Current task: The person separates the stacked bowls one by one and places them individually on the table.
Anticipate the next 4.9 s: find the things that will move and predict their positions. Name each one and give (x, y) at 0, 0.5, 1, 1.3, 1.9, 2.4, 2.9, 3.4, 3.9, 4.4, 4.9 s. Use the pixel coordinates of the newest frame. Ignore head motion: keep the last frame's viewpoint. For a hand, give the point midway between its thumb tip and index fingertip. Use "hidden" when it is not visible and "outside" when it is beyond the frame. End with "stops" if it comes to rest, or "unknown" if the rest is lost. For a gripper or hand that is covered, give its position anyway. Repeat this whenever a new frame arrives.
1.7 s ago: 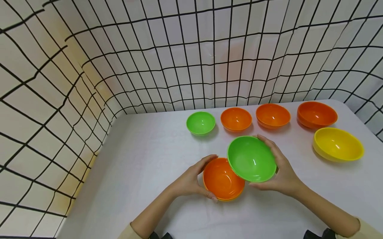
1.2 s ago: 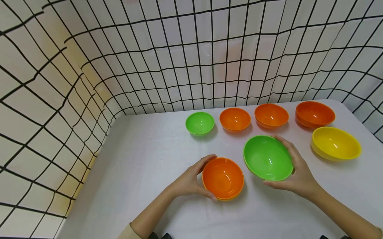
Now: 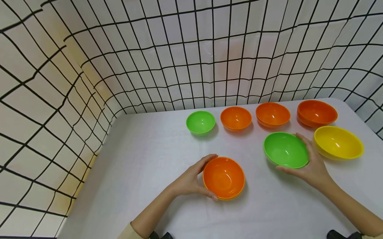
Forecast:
right hand: (289, 149) (293, 146) (294, 145) (294, 145) (293, 147) (294, 147) (296, 145) (291, 144) (274, 146) (256, 150) (235, 165)

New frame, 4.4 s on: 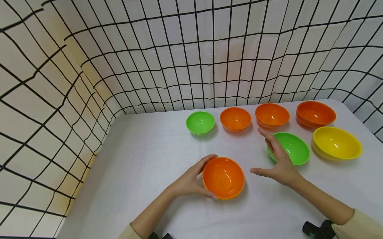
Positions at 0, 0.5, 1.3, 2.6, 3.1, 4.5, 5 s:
orange plastic bowl: (224, 178) (224, 178) (223, 178) (223, 178) (226, 171) (245, 146) (244, 146)
small yellow plastic bowl: hidden hidden hidden hidden (219, 194) (223, 180) (224, 180)
right hand: (256, 150) (234, 166) (227, 175) (226, 176) (229, 169) (249, 145) (247, 145)

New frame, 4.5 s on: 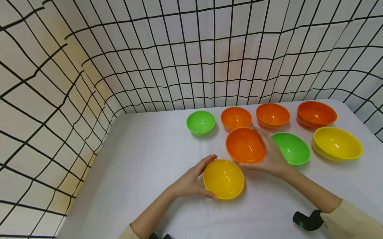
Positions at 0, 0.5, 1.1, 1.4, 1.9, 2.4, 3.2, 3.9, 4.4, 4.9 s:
right hand: (249, 144) (248, 145) (248, 146) (247, 147) (248, 147) (248, 148) (249, 150) (257, 166) (254, 185) (245, 189)

